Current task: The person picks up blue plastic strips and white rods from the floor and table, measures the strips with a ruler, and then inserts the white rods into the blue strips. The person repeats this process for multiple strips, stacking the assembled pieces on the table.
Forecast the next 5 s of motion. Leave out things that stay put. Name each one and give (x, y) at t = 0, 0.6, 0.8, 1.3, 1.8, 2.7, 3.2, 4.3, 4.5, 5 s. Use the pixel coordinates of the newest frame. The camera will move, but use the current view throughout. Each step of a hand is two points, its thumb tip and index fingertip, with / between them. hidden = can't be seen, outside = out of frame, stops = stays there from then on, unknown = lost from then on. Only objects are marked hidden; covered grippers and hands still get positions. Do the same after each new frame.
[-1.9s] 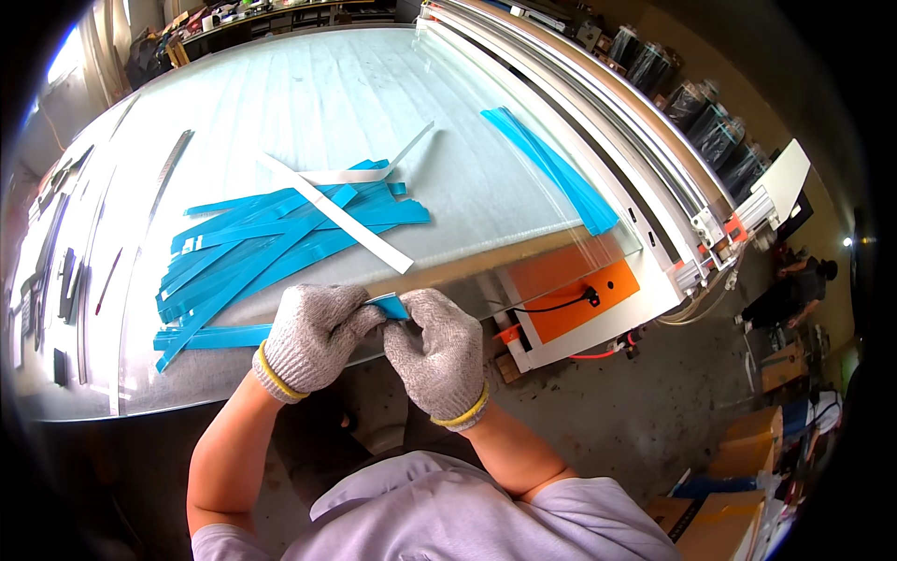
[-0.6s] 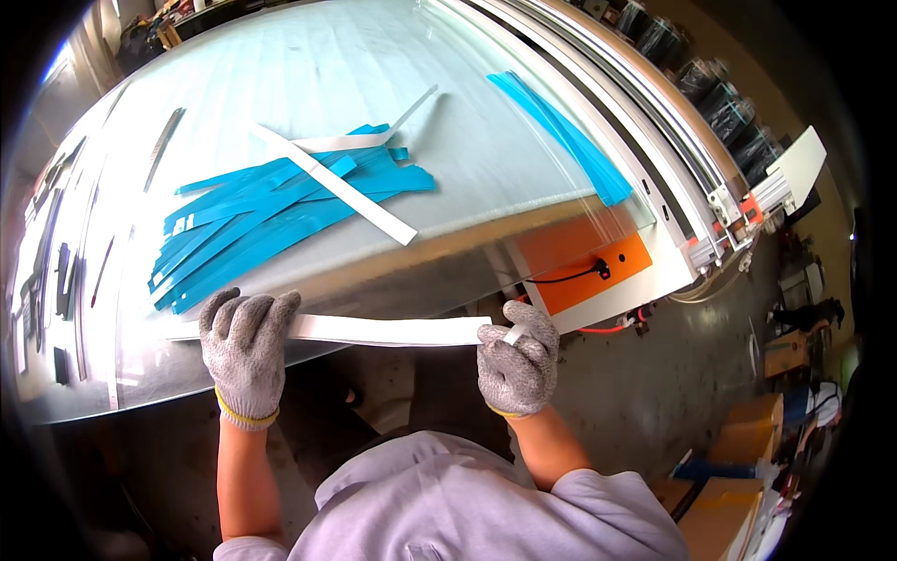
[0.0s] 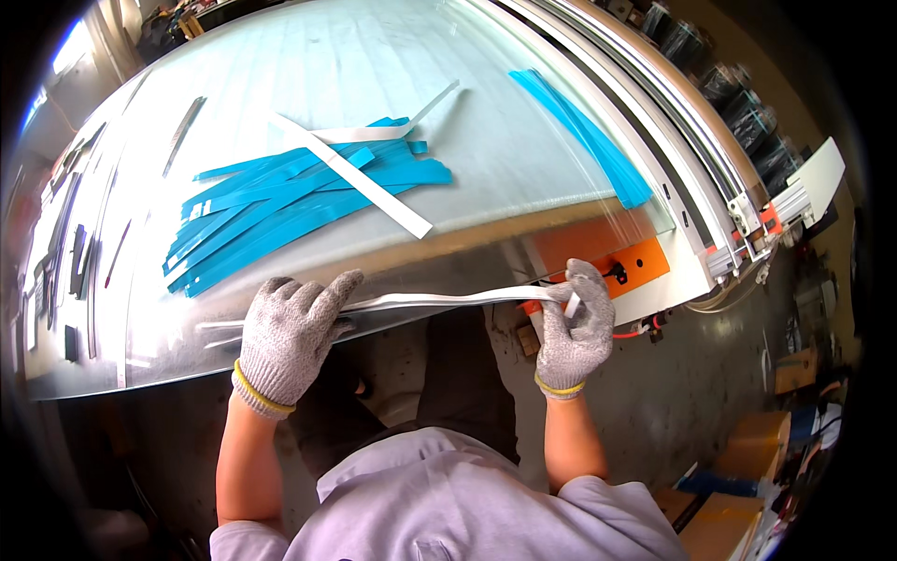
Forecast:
bundle of blue strips with white backs: (392, 302) (398, 298) (354, 286) (365, 286) (371, 288) (350, 293) (370, 291) (395, 313) (401, 317) (399, 292)
small white tape roll: (572, 304) (585, 228) (498, 257) (453, 271) (485, 266) (488, 255) (509, 243) hidden hidden hidden
left hand: (327, 322)/(346, 284) (354, 318)/(352, 313) (348, 306)/(344, 309) (325, 325)/(314, 272) (392, 347)/(357, 284) (313, 326)/(289, 279) (352, 303)/(361, 281) (352, 337)/(358, 291) (358, 337)/(365, 302) (394, 298)/(398, 318)
right hand: (541, 300)/(568, 282) (564, 237)/(582, 204) (487, 269)/(497, 231) (452, 281)/(447, 252) (480, 279)/(474, 247) (471, 275)/(482, 234) (504, 257)/(498, 223) (458, 312)/(447, 308) (465, 308)/(452, 295) (491, 313)/(482, 305)

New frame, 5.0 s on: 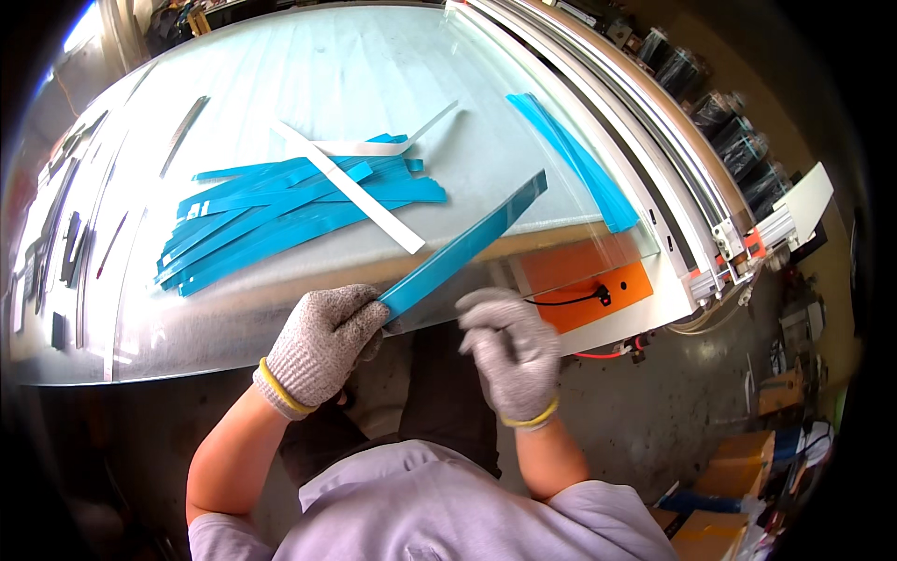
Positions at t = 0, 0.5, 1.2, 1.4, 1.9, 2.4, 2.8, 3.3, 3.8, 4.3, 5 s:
bundle of blue strips with white backs: (390, 304) (425, 320) (326, 289) (335, 288) (348, 303) (341, 304) (349, 298) (334, 309) (340, 315) (355, 272) (411, 280)
small white tape roll: hidden hidden (459, 270) (460, 268) (462, 263) (462, 276) (474, 275) (489, 274) (504, 272) hidden hidden
left hand: (384, 310)/(387, 329) (419, 325)/(427, 349) (315, 305)/(294, 303) (330, 299)/(308, 294) (333, 316)/(329, 302) (392, 300)/(395, 278) (411, 294)/(415, 273) (320, 318)/(331, 304) (304, 328)/(299, 323) (336, 290)/(336, 293) (392, 290)/(394, 296)
right hand: (477, 328)/(469, 320) (437, 332)/(428, 318) (440, 273)/(449, 258) (437, 273)/(445, 258) (448, 275)/(453, 246) (454, 291)/(453, 260) (472, 279)/(469, 256) (474, 291)/(469, 272) (491, 284)/(488, 255) (558, 281)/(557, 268) (408, 303)/(398, 274)

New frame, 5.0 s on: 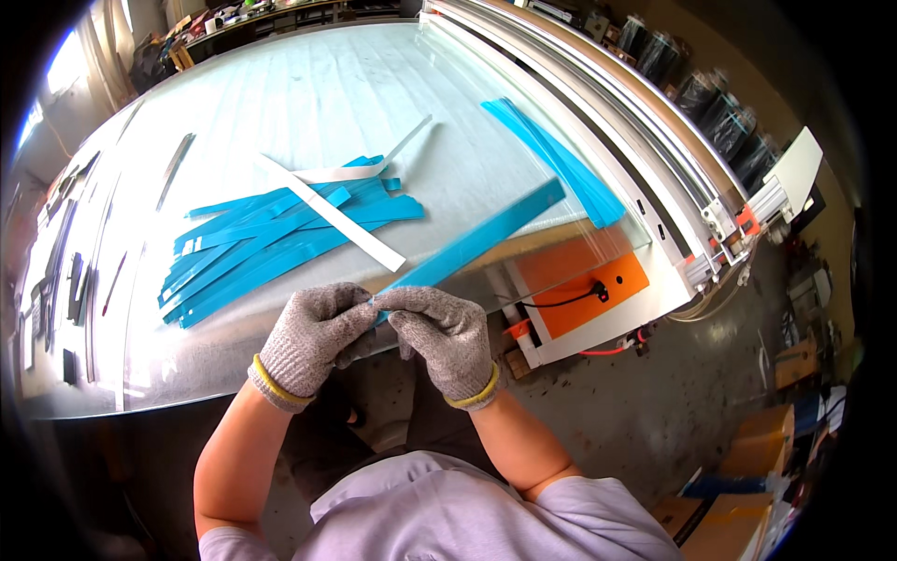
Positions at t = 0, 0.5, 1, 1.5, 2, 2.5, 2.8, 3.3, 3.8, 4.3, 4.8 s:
bundle of blue strips with white backs: (392, 297) (417, 303) (419, 323) (410, 317) (405, 307) (431, 326) (421, 325) (419, 340) (421, 352) (322, 326) (310, 323)
small white tape roll: hidden (395, 300) (418, 300) (429, 296) (422, 320) (423, 307) (417, 303) (439, 353) (486, 320) (531, 286) (470, 295)
left hand: (375, 308)/(379, 313) (396, 320)/(391, 323) (409, 329)/(404, 324) (411, 318)/(407, 315) (399, 313)/(396, 316) (421, 332)/(413, 328) (418, 336)/(411, 332) (407, 347)/(408, 348) (410, 362)/(402, 356) (291, 341)/(288, 326) (356, 383)/(320, 311)
right hand: (391, 319)/(378, 293) (403, 307)/(449, 234) (432, 302)/(416, 277) (444, 301)/(435, 272) (428, 330)/(435, 322) (450, 309)/(444, 284) (442, 309)/(423, 282) (433, 360)/(437, 335) (416, 370)/(421, 365) (515, 297)/(530, 267) (392, 320)/(376, 293)

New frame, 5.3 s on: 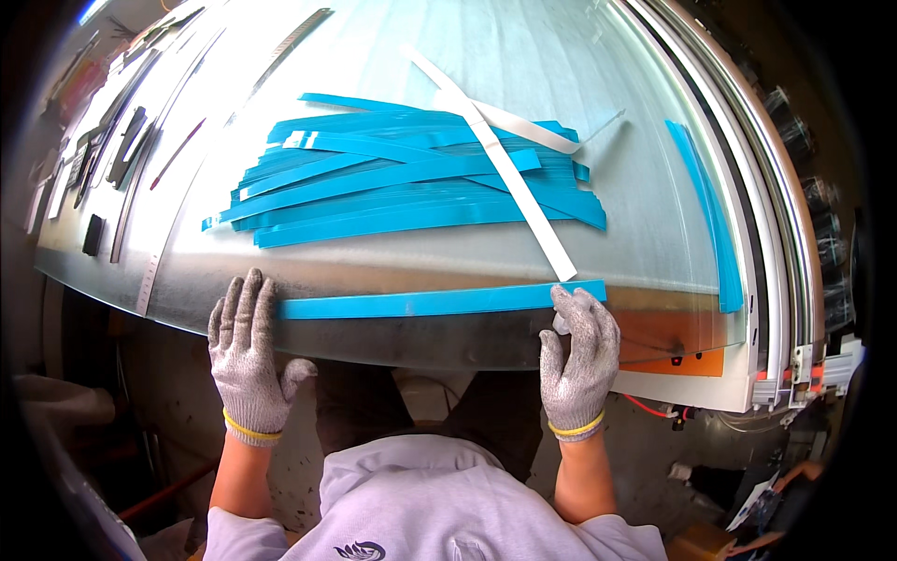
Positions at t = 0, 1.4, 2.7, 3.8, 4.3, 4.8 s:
bundle of blue strips with white backs: (421, 303) (440, 304) (458, 343) (688, 209) (665, 191) (671, 200)
small white tape roll: (562, 323) (636, 315) hidden hidden hidden hidden
left hand: (327, 363)/(265, 283) (445, 317)/(459, 279) (457, 364)/(476, 324) (375, 295)/(378, 261) (392, 302)/(398, 268) (408, 302)/(409, 270)
right hand: (546, 331)/(560, 296) (606, 310)/(626, 285) (514, 365)/(515, 328) (698, 263)/(702, 248) (658, 216)/(660, 182) (576, 157)/(575, 139)

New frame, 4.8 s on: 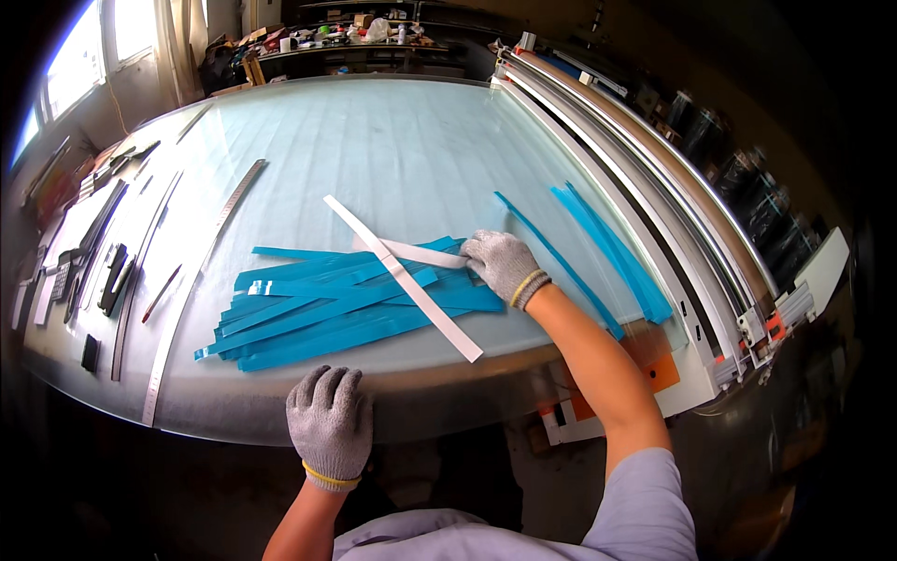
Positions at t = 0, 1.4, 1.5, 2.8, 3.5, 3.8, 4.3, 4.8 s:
curled blue strip with white back: (446, 259) (349, 355) (349, 355) (297, 376) (287, 387) (310, 375) (323, 358) (334, 349)
straight blue strip with white back: (404, 278) (400, 266) (399, 266) (294, 366) (292, 384) (310, 375) (323, 358) (334, 349)
blue plastic strip: (322, 306) (322, 306) (322, 306) (316, 301) (319, 334) (310, 372) (323, 354) (335, 347)
left hand: (360, 399)/(354, 375) (372, 412)/(397, 390) (370, 412)/(397, 391) (315, 408)/(335, 399) (337, 404)/(358, 376) (355, 406)/(385, 394) (368, 406)/(393, 385) (360, 370)/(385, 359)
right hand: (471, 258)/(467, 244) (445, 327)/(460, 314) (443, 325)/(459, 312) (418, 285)/(417, 270) (389, 437)/(389, 428) (389, 440)/(389, 427) (438, 373)/(434, 350) (455, 404)/(402, 341)

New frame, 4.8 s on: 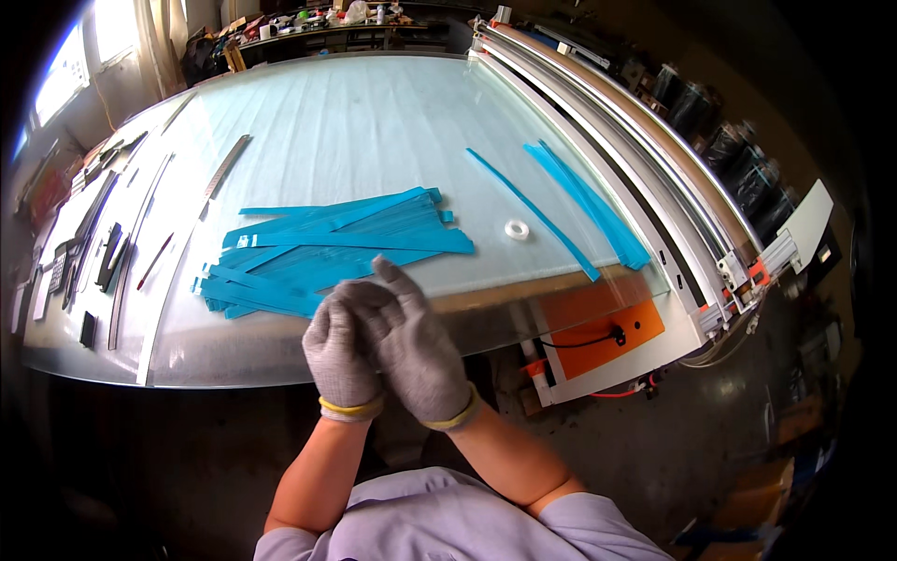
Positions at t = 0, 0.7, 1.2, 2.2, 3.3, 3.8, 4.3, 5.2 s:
left hand: (337, 297)/(361, 289) (312, 310)/(327, 310) (271, 303)/(302, 313) (268, 307)/(289, 312) (232, 308)/(250, 309) unknown
right hand: (419, 313)/(373, 262) (415, 399)/(360, 315) (369, 390)/(330, 343) (329, 359)/(327, 311) unknown

